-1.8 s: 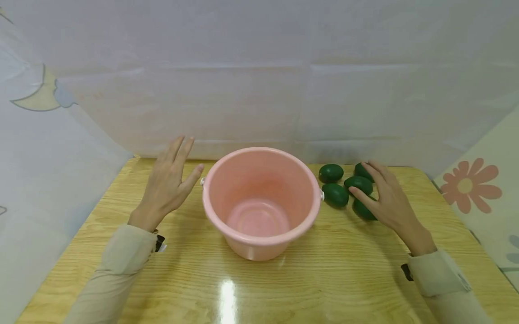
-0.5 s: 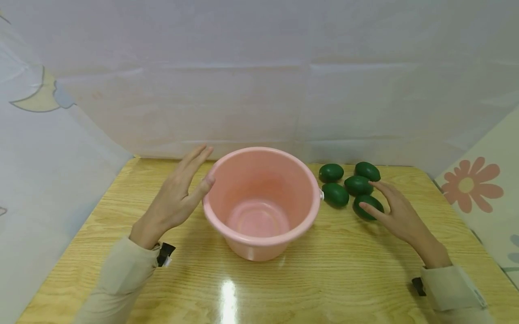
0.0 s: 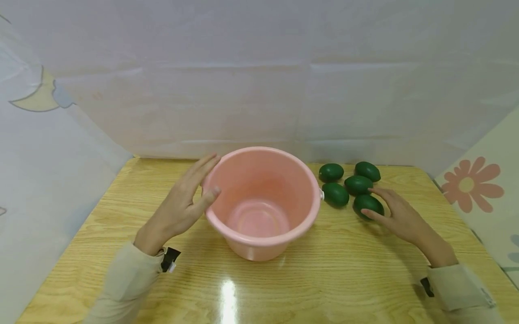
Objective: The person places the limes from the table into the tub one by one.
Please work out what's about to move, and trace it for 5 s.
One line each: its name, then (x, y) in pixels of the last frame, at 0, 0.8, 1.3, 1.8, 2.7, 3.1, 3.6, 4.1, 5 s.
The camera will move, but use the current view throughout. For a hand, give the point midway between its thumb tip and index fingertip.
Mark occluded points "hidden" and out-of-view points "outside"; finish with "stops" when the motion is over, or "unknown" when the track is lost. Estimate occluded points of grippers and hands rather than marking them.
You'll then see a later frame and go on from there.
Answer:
dark green lime: (368, 207) (368, 207) (369, 207) (368, 208) (368, 203) (367, 204) (364, 202) (363, 193) (353, 183)
right hand: (373, 201) (373, 205) (372, 205) (369, 208) (372, 203) (372, 203) (368, 203) (367, 195) (358, 187)

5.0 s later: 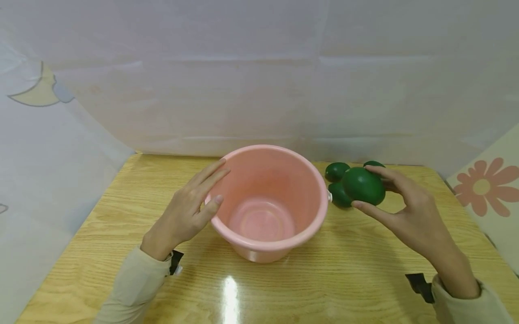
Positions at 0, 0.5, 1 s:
dark green lime: (363, 186) (357, 182) (349, 179)
right hand: (367, 190) (360, 185) (351, 184)

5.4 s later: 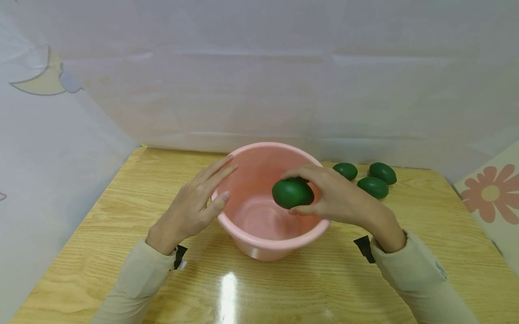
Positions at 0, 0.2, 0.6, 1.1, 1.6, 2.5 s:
dark green lime: (293, 193) (293, 194) (293, 194) (280, 230) stops
right hand: (291, 196) (291, 196) (291, 197) (289, 195) (291, 194) (325, 183)

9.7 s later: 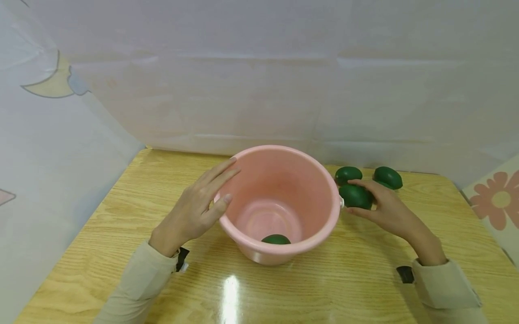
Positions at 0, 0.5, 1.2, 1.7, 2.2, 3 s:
dark green lime: (355, 197) (355, 193) (356, 190) (359, 186) (360, 181) (357, 177)
right hand: (354, 198) (355, 195) (354, 191) (358, 188) (360, 183) (357, 181)

